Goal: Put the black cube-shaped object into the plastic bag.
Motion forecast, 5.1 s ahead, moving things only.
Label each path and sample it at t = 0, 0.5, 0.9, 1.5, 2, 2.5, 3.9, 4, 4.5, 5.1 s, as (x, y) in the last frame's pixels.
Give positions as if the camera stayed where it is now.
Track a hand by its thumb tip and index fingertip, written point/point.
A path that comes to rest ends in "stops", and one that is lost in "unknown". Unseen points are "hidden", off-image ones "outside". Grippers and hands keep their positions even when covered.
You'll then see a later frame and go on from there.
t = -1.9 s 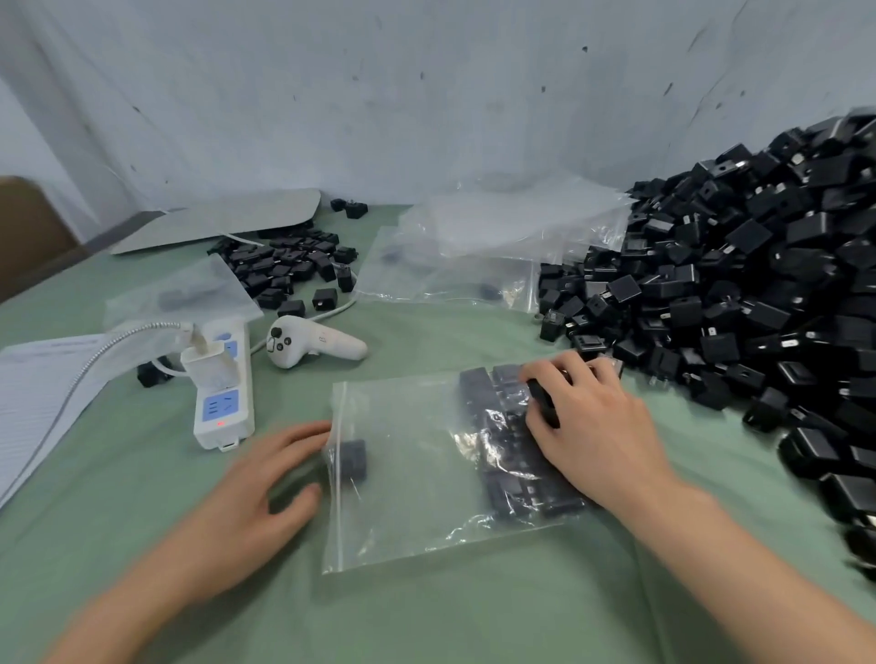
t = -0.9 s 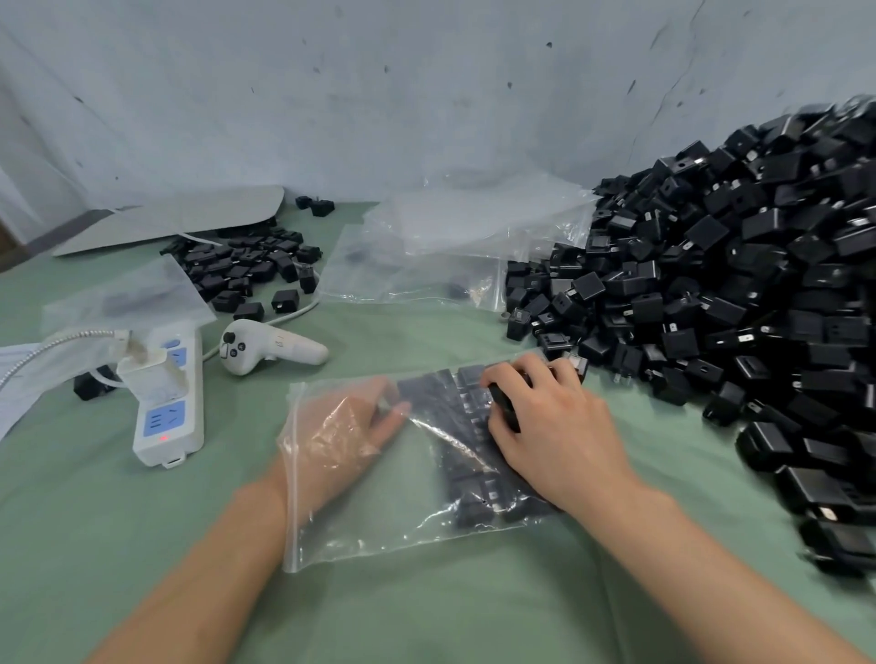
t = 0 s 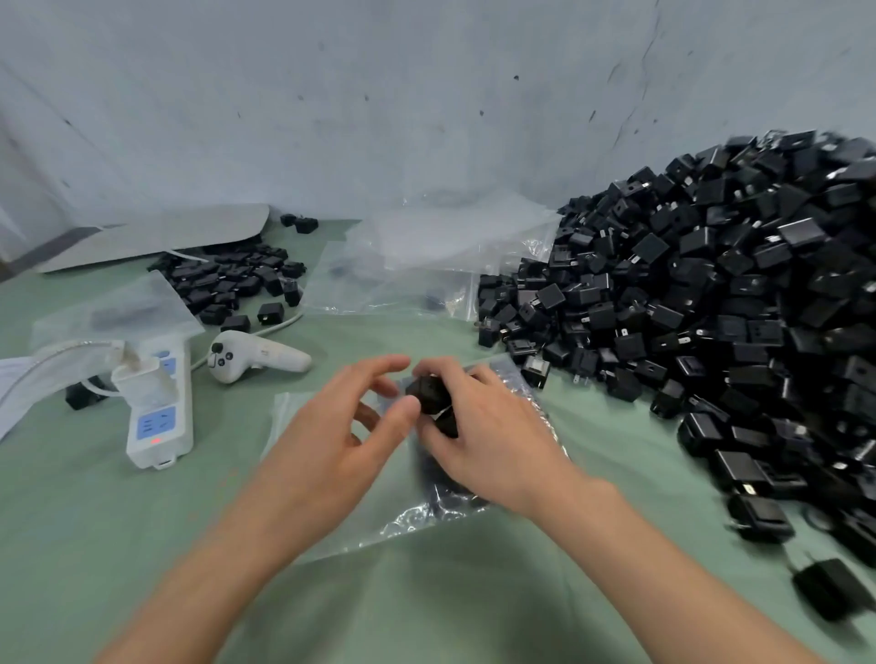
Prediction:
black cube charger: (427, 394) (240, 411) (306, 460) (355, 434) (395, 411) (399, 412) stops
black cube charger: hidden hidden hidden hidden hidden hidden hidden hidden (522, 405) (475, 432)
handful of black chargers: (445, 415) (475, 397) (489, 405) (487, 408) (485, 408) (485, 407) (487, 407) (487, 407) (528, 380) (498, 403)
left hand: (417, 408)/(419, 369) (225, 399)/(249, 386) (304, 452)/(318, 451) (345, 443)/(360, 426) (390, 432)/(398, 389) (393, 424)/(384, 381) (400, 419)/(406, 372) (391, 416)/(399, 379) (235, 393)/(263, 386) (498, 454)/(481, 415)
right hand: (416, 414)/(416, 371) (448, 393)/(438, 347) (476, 393)/(468, 361) (474, 398)/(469, 369) (477, 402)/(472, 377) (476, 400)/(470, 372) (475, 399)/(468, 371) (475, 397)/(468, 369) (521, 331)/(509, 322) (490, 354)/(490, 352)

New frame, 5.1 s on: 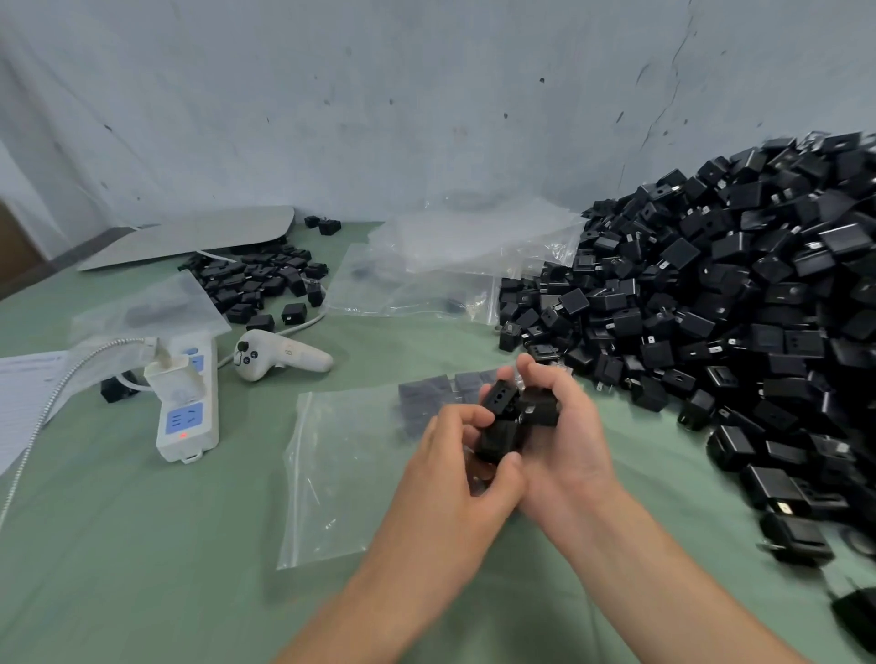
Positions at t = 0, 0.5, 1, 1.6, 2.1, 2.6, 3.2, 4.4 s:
black cube charger: (497, 440) (265, 453) (333, 464) (409, 442) (418, 442) (427, 440) stops
black cube charger: hidden hidden hidden hidden hidden (520, 391) (429, 421) (264, 403)
handful of black chargers: (520, 411) (532, 391) (501, 418) (499, 416) (498, 419) (522, 393) (464, 425) (508, 414)
left hand: (520, 463)/(504, 423) (265, 476)/(258, 440) (320, 486)/(329, 449) (409, 466)/(403, 435) (415, 458)/(403, 452) (288, 437)/(294, 441) (448, 457)/(443, 397) (257, 417)/(259, 385)
right hand: (514, 361)/(514, 359) (524, 361)/(513, 351) (484, 413)/(476, 398) (484, 412)/(474, 400) (483, 409)/(471, 399) (499, 395)/(481, 374) (429, 396)/(424, 388) (480, 405)/(462, 391)

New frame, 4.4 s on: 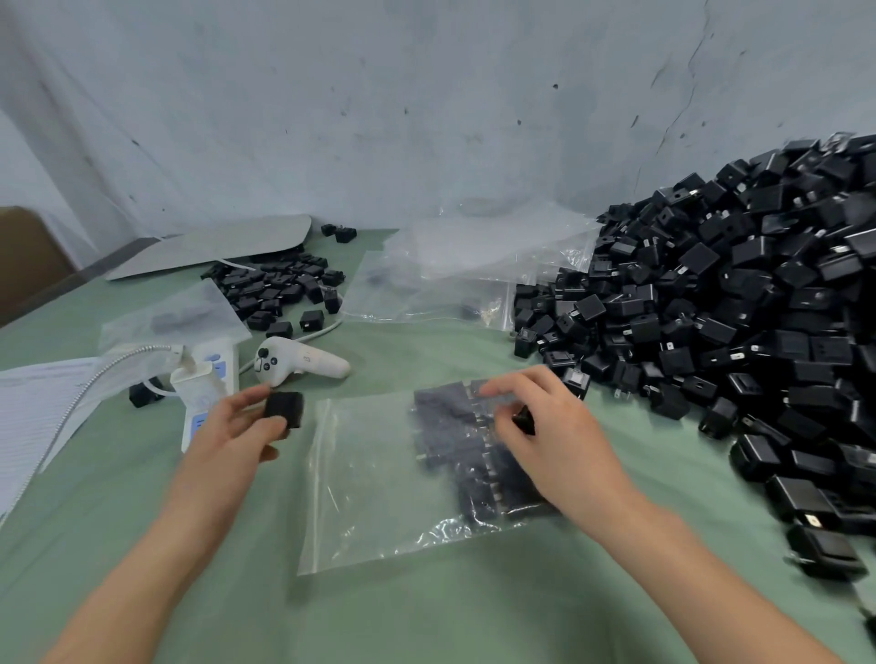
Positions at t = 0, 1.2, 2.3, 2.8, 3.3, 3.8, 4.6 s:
black cube charger: (283, 408) (382, 478) (444, 469) stops
black cube charger: hidden hidden hidden (526, 398) (450, 451) (322, 443) (341, 510)
handful of black chargers: (524, 420) (511, 437) (508, 440) hidden hidden hidden hidden
left hand: (277, 422)/(279, 390) (365, 499)/(383, 459) (431, 489)/(415, 476) (284, 433)/(297, 442) (473, 489)/(474, 426) (326, 468)/(327, 428) (326, 537)/(337, 509)
right hand: (496, 412)/(477, 398) (491, 430)/(467, 430) (485, 430)/(460, 432) (530, 373)/(510, 350) (450, 431)/(441, 416) (497, 433)/(480, 394) (475, 440)/(461, 411)

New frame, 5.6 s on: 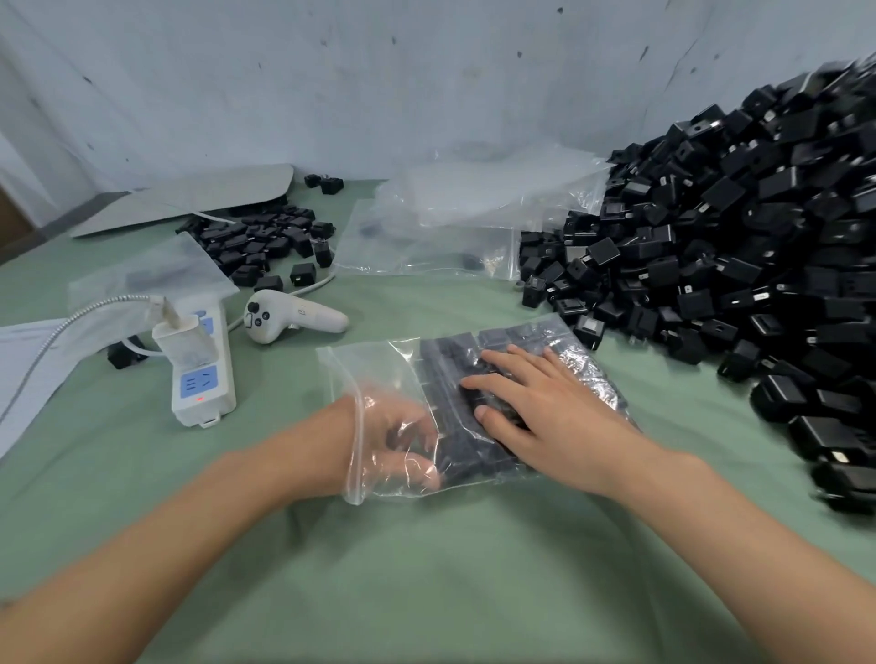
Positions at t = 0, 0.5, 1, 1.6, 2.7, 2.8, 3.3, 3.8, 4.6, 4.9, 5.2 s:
handful of black chargers: hidden hidden hidden hidden (740, 370) (721, 372) (697, 376) (687, 366) (690, 383) (696, 387) (755, 344)
left hand: (440, 476)/(427, 463) (448, 446)/(412, 435) (384, 390)/(385, 393) (289, 364)/(291, 337) (297, 350)/(303, 330) (298, 348)/(305, 329) (288, 347)/(302, 325) (272, 347)/(286, 325) (267, 349)/(282, 327) (276, 345)/(285, 322) (300, 307)/(314, 274)
right hand: (480, 407)/(459, 375) (531, 371)/(517, 340) (541, 370)/(529, 339) (692, 341)/(699, 305) (686, 399)/(706, 352) (675, 400)/(677, 358) (669, 395)/(665, 356) (657, 375)/(682, 325) (657, 396)/(678, 349) (656, 389)/(676, 334) (787, 287)/(737, 279)

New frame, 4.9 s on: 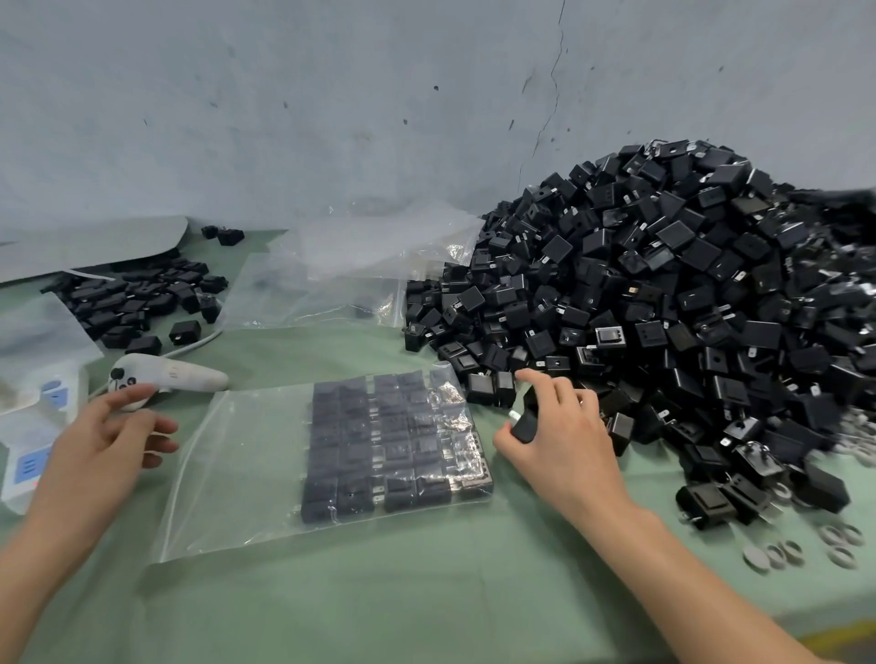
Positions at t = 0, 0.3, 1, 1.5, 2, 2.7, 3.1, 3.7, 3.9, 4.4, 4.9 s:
black cube charger: hidden (582, 399) (459, 438) (414, 443) (131, 422) (197, 443) (220, 446) (248, 434) (252, 432) (260, 413) (272, 404)
handful of black chargers: (537, 418) (559, 380) (456, 398) (431, 400) (432, 410) (396, 405) stops
left hand: (133, 415)/(145, 389) (148, 378)/(163, 344) (490, 492)/(492, 403) (404, 454)/(408, 424) (114, 413)/(126, 412) (199, 452)/(194, 419) (223, 433)/(220, 414) (236, 438)/(237, 413) (257, 450)/(247, 423) (262, 425)/(238, 399) (260, 413)/(263, 413)
right hand: (506, 422)/(520, 371) (573, 333)/(545, 326) (452, 348)/(429, 368) (424, 355)/(414, 370) (413, 365)/(422, 373) (383, 416)/(381, 379) stops

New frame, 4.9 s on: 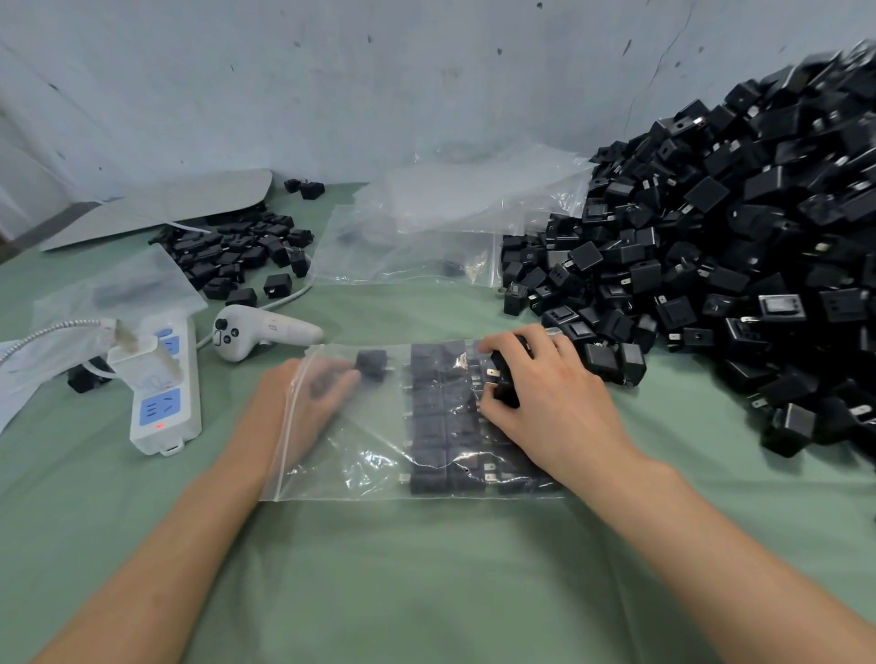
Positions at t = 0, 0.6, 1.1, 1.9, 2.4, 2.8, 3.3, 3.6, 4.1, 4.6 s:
black cube charger: (371, 364) (389, 362) stops
black cube charger: hidden hidden hidden (388, 336) (275, 416) (315, 438) (347, 414) (366, 390) (388, 384) (391, 387)
handful of black chargers: (506, 378) (505, 378) (509, 376) (501, 408) (525, 361) (519, 376) (519, 382) (517, 383) (517, 385) (534, 347)
left hand: (358, 373)/(360, 373) (367, 373)/(384, 364) (308, 372)/(331, 368) (392, 355)/(395, 322) (274, 436)/(297, 396) (284, 456)/(309, 417) (343, 430)/(349, 396) (371, 400)/(365, 378) (384, 390)/(379, 394) (242, 336)/(261, 321)
right hand: (489, 387)/(485, 348) (489, 387)/(485, 347) (491, 384)/(485, 343) (455, 359)/(445, 322) (497, 357)/(493, 328) (499, 379)/(493, 348) (501, 389)/(497, 361) (501, 388)/(496, 361) (501, 392)/(496, 364) (482, 331)/(497, 343)

